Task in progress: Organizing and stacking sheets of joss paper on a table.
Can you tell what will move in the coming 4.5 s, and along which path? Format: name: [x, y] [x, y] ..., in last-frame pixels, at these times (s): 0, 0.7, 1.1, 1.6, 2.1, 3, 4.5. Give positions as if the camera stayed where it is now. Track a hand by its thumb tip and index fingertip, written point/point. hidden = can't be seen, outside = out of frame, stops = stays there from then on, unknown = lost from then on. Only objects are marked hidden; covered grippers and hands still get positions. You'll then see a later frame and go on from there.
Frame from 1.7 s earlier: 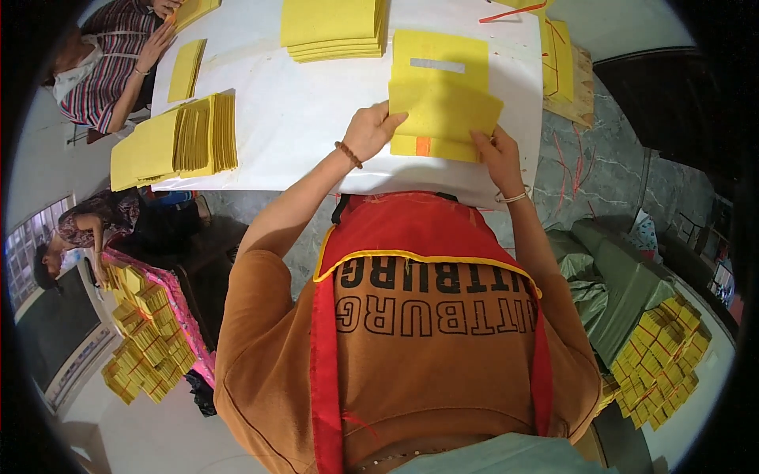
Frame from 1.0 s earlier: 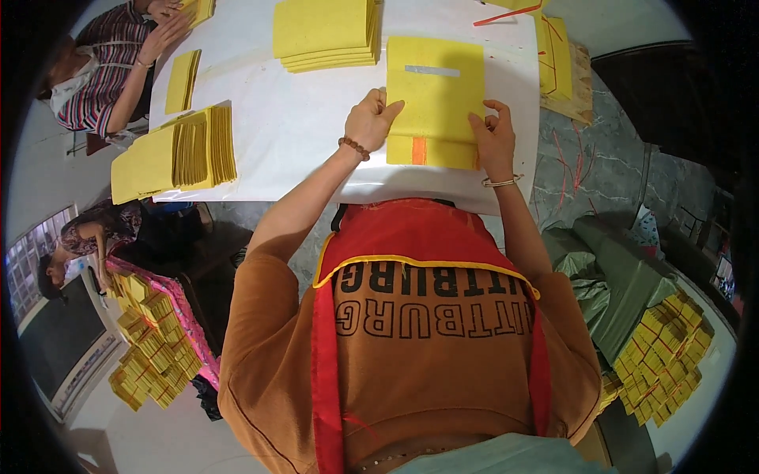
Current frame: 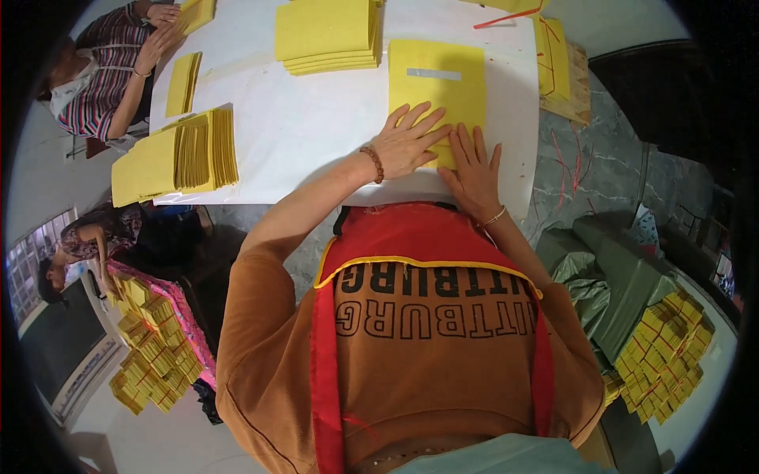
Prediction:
yellow joss paper bunch: [436, 113] [339, 24] [332, 28] stops
left hand: [435, 156]/[448, 125] [324, 43]/[349, 12] [324, 49]/[345, 26] [332, 65]/[345, 24] [406, 151]/[416, 117] [413, 175]/[420, 128] [417, 168]/[421, 117]
right hand: [441, 168]/[454, 135] [506, 127]/[497, 116] [491, 132]/[485, 122] [483, 130]/[484, 118] [468, 138]/[471, 124] [486, 124]/[490, 100] [500, 125]/[488, 101]

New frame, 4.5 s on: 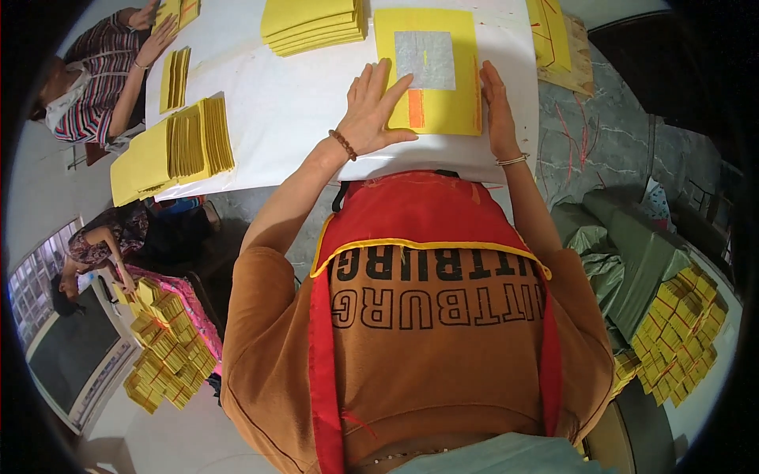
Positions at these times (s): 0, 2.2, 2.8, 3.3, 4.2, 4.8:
left hand: [414, 136]/[413, 83] [409, 96]/[409, 98] [408, 94]/[409, 97] [407, 93]/[409, 97] [410, 129]/[419, 111] [408, 125]/[416, 106]
right hand: [497, 86]/[482, 64] [492, 91]/[466, 83] [466, 116]/[466, 83] [463, 130]/[467, 80] [464, 127]/[465, 83] [464, 135]/[466, 81]

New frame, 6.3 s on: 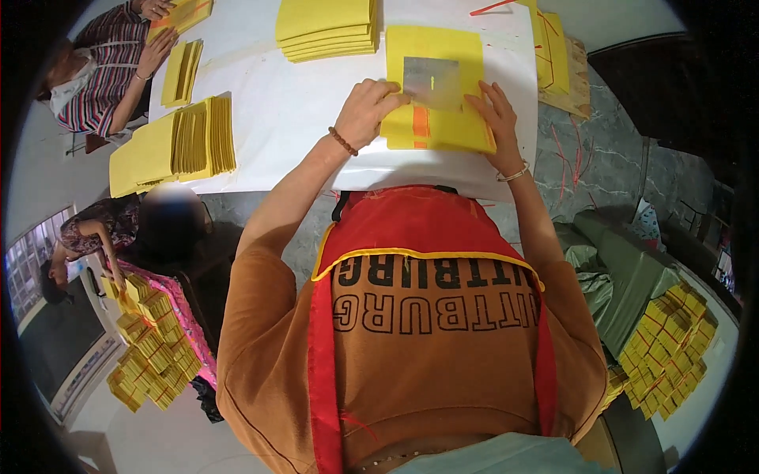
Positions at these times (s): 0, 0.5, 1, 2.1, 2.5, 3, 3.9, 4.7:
yellow joss paper bunch: [436, 95] [439, 100] [433, 96] [432, 96] [432, 93] [326, 4] [325, 12] [322, 14]
left hand: [394, 116]/[404, 100] [397, 111]/[392, 110] [397, 101]/[383, 86] [428, 131]/[440, 105] [424, 114]/[441, 95] [306, 20]/outside [330, 49]/[341, 1] [420, 152]/[427, 118]
right hand: [467, 125]/[469, 101] [461, 133]/[460, 121] [460, 112]/[468, 92] [450, 145]/[457, 111] [521, 118]/[508, 105] [503, 121]/[498, 113] [485, 114]/[484, 104] [486, 115]/[485, 102]

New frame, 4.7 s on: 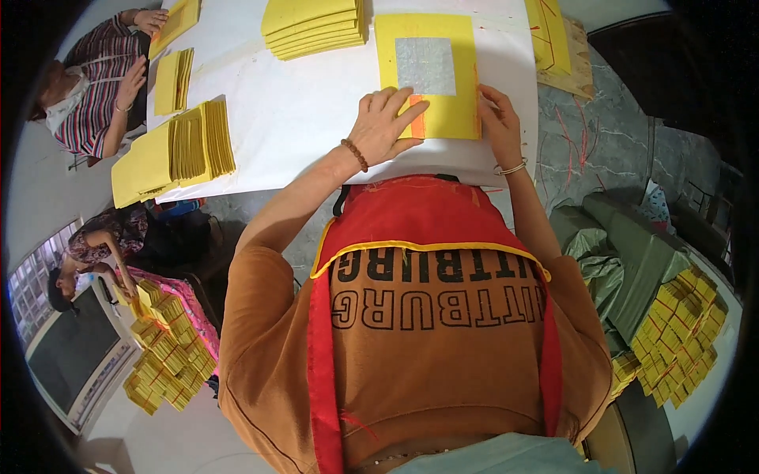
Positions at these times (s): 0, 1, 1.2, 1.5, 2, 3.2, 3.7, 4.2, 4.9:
yellow joss paper bunch: [428, 76] [426, 73] [425, 73] [425, 73] [430, 76] [429, 79] [430, 79] [430, 80] [397, 13]
left hand: [419, 142]/[423, 107] [406, 109]/[410, 110] [407, 108]/[413, 109] [406, 106]/[411, 108] [387, 114]/[406, 88] [392, 77]/[377, 86] [432, 111]/[437, 76] [435, 127]/[437, 89] [355, 23]/outside
right hand: [485, 101]/[483, 87] [489, 97]/[472, 95] [491, 97]/[473, 95] [488, 100]/[472, 95] [470, 112]/[472, 98] [460, 86]/[465, 69] [460, 87]/[465, 72] [435, 131]/[446, 91] [513, 91]/[504, 83]

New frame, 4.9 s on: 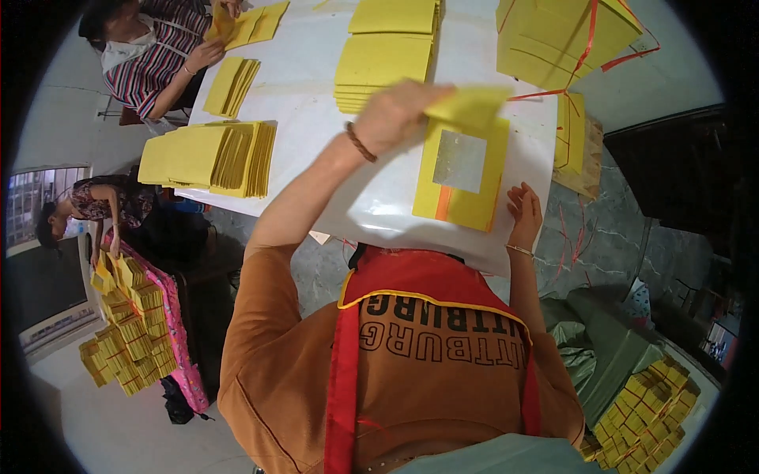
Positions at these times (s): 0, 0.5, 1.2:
yellow joss paper bunch: [457, 107] [385, 68] [387, 70]
left hand: [422, 107]/[450, 94] [368, 79]/[390, 61] [363, 74]/[336, 73]
right hand: [528, 192]/[522, 183] [437, 103]/[436, 88] [413, 80]/[425, 80]

